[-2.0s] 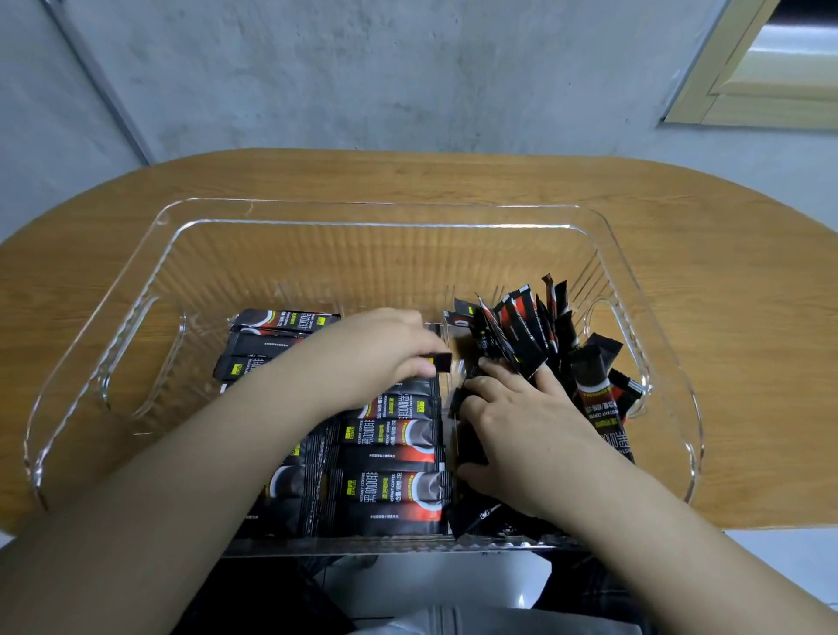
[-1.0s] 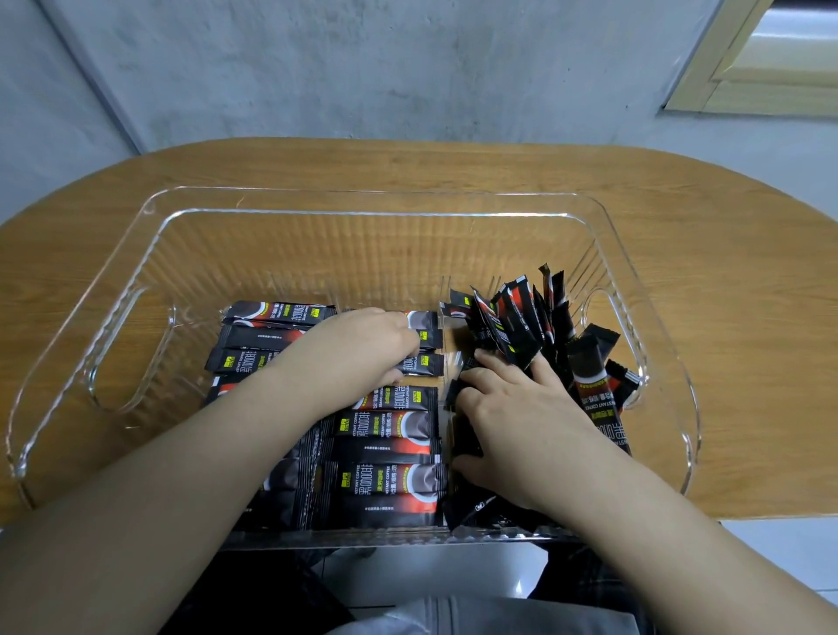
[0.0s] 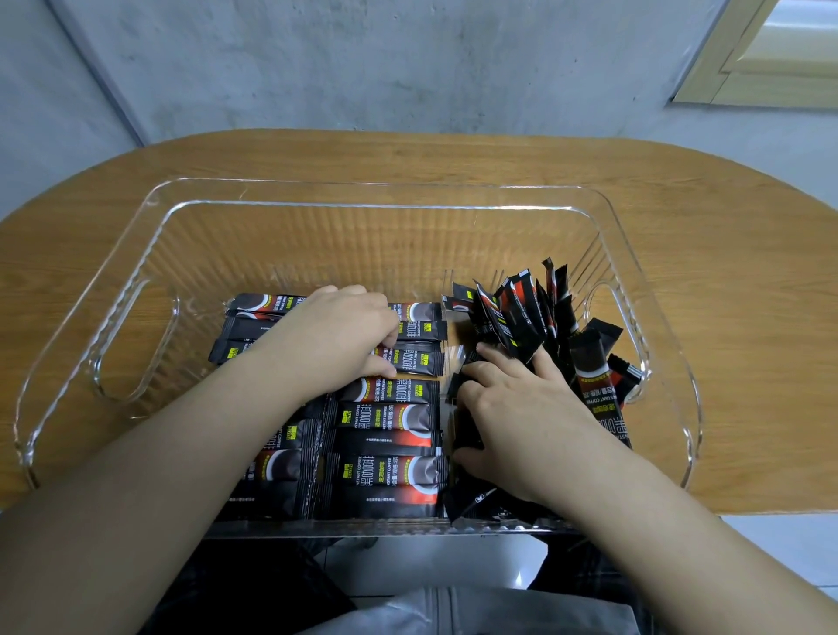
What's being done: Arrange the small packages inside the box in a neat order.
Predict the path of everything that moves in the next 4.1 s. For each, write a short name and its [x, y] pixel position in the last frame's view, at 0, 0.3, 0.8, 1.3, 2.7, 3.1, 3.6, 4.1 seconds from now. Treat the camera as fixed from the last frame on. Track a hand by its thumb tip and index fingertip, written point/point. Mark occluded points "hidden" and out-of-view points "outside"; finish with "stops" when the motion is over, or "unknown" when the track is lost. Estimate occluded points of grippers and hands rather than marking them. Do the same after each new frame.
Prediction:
bunch of black coffee sachets: [507, 316] [507, 316] [507, 316] [507, 316] [511, 317] [473, 276] [395, 383] [394, 372]
left hand: [407, 363]/[398, 333] [416, 369]/[425, 321] [416, 370]/[418, 331] [409, 324]/[407, 308] [500, 312]/[528, 300] [459, 282]/[461, 270] [389, 365]/[385, 372] [383, 352]/[378, 362]

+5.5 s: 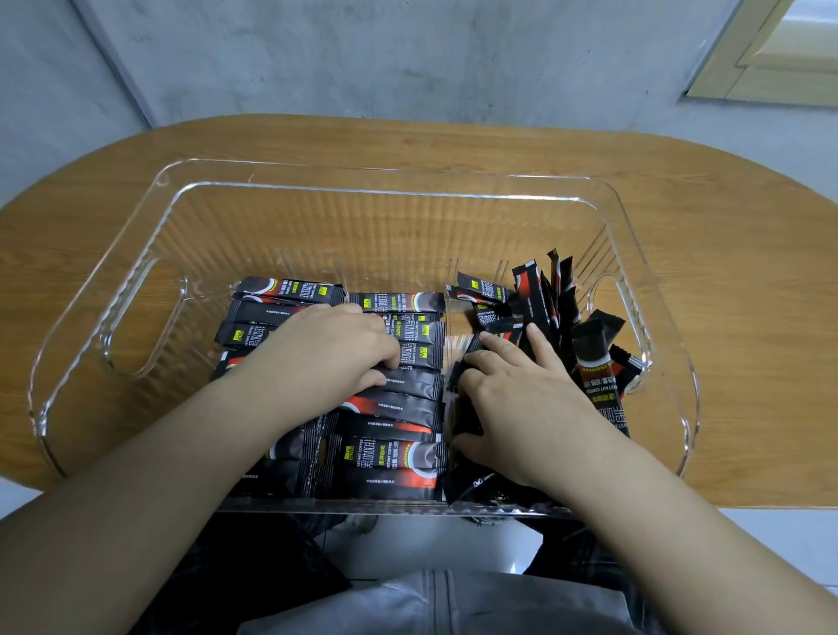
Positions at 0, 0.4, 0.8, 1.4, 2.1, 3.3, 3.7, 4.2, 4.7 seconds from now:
black coffee sachet with yellow label: [483, 288] [483, 288] [483, 288] [483, 288] [483, 288] [489, 282] [394, 356] [396, 423] [395, 416]
left hand: [401, 368]/[406, 354] [402, 360]/[399, 358] [410, 374]/[408, 362] [408, 412]/[413, 388] [418, 397]/[429, 363] [431, 293]/[444, 283] [369, 349]/[353, 351] [383, 466]/[370, 426] [393, 415]/[383, 393]

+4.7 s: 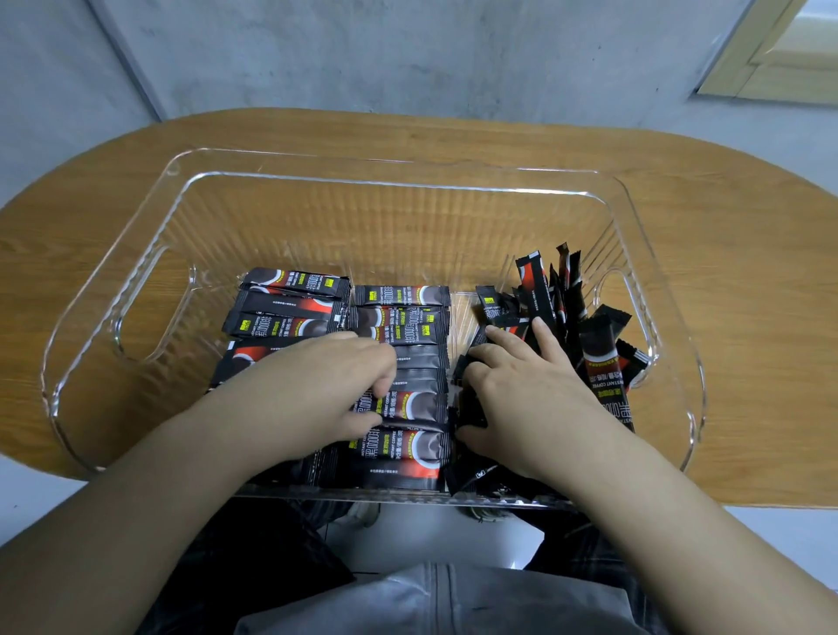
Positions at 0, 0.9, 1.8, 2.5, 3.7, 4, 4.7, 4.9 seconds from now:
bunch of black coffee sachets: [410, 371] [410, 371] [410, 371] [410, 371] [410, 371] [410, 371] [413, 387] [413, 388]
black coffee sachet with yellow label: [399, 406] [399, 447] [405, 443] hidden [406, 440] [408, 437] [395, 446] [395, 446]
black and red coffee sachet: hidden [473, 476] [473, 476] [451, 451] [392, 471] [399, 472] [393, 475] [393, 475]
left hand: [397, 406]/[388, 384] [414, 446]/[423, 414] [440, 450]/[420, 422] [453, 456]/[447, 429] [423, 450]/[418, 427] [420, 469]/[423, 432] [416, 407]/[435, 378] [417, 400]/[430, 393]
right hand: [444, 417]/[453, 352] [443, 419]/[453, 353] [439, 416]/[453, 353] [438, 396]/[455, 350] [442, 411]/[451, 350] stops

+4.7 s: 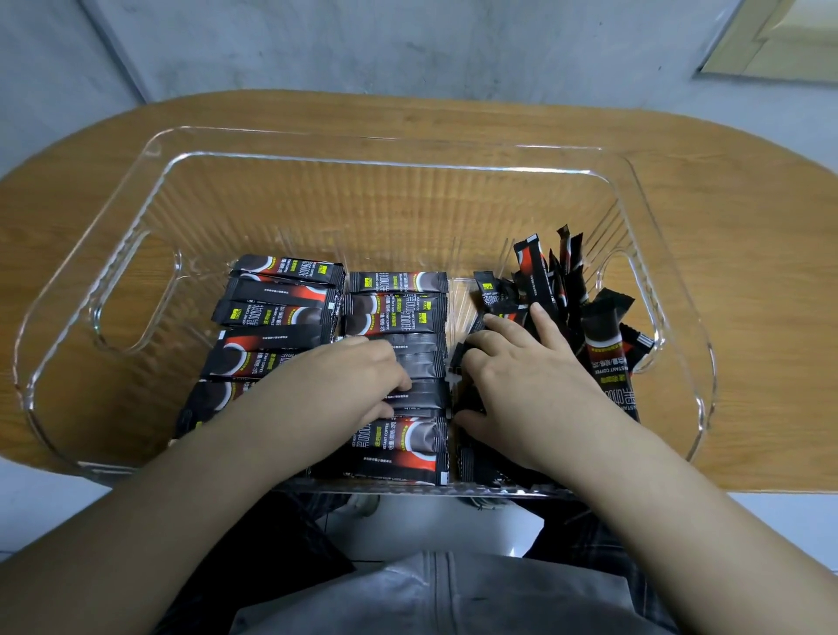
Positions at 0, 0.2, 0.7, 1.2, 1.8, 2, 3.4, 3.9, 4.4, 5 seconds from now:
bunch of black coffee sachets: [410, 374] [410, 376] [414, 377] [413, 378] [411, 379] [394, 384] stops
black coffee sachet with yellow label: [395, 310] [395, 310] [395, 310] [395, 310] [395, 310] [395, 310] [395, 310] [395, 310] [408, 303] [401, 290]
left hand: [414, 395]/[433, 366] [414, 389]/[428, 381] [427, 410]/[421, 391] [421, 391]/[423, 380] [410, 397]/[416, 382] [407, 362]/[412, 348] [396, 351]/[413, 331] [399, 324]/[407, 309] [403, 300]/[407, 289] [401, 279]/[399, 282]

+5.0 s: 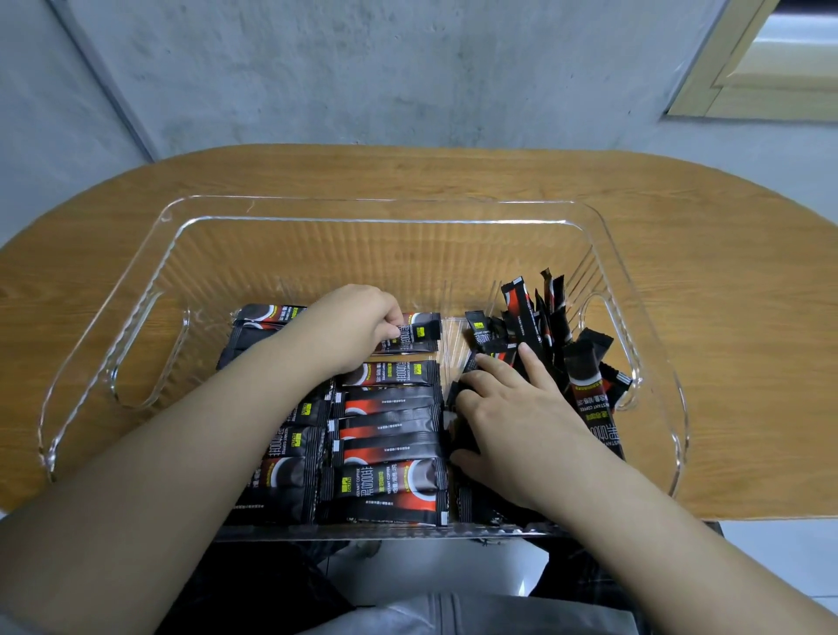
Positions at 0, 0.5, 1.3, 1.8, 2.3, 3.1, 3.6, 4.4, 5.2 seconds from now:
black coffee sachet with yellow label: [482, 331] [482, 331] [482, 331] [484, 336] [461, 333] [395, 312] [399, 320] [425, 317] [413, 314]
black and red coffee sachet: [521, 313] [521, 313] [521, 313] [521, 313] [521, 313] [521, 313] [521, 313] [521, 313] [487, 264]
left hand: [397, 322]/[395, 325] [405, 325]/[398, 326] [383, 326]/[404, 319] [473, 323]/[491, 315] [422, 313]/[434, 309] [347, 300]/[364, 297] [375, 318]/[386, 313] [421, 314]/[433, 305] [476, 263]/[476, 259]

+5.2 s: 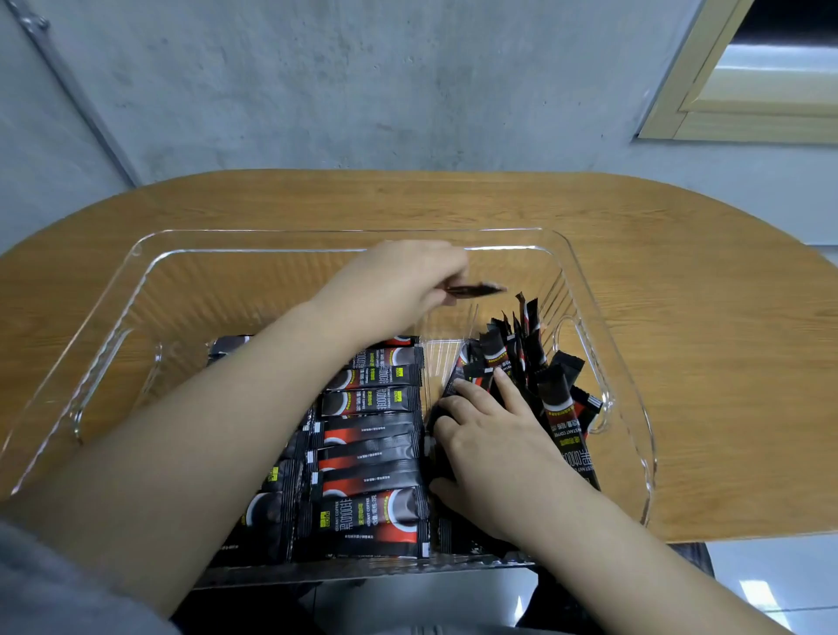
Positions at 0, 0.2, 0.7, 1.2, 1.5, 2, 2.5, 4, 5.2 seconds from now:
black and red coffee sachet: [461, 291] [414, 306] [383, 339] [387, 340] [391, 342] [382, 345] stops
black coffee sachet with yellow label: [496, 356] [496, 356] [496, 356] [496, 356] [496, 356] [496, 356] [496, 356] [385, 363] [373, 358]
left hand: [450, 289]/[451, 286] [400, 319]/[389, 315] [375, 324]/[377, 326] [361, 337]/[358, 337] [324, 389]/[354, 368] [371, 335]/[431, 313] [441, 336]/[474, 310] [390, 384]/[390, 357] [401, 451]/[399, 439]
right hand: [417, 462]/[422, 397] [417, 464]/[422, 399] [416, 463]/[421, 398] [416, 465]/[424, 400] [416, 463]/[423, 399] [418, 462]/[423, 398] [416, 463]/[422, 397] [427, 509]/[448, 454] [438, 461]/[427, 414]

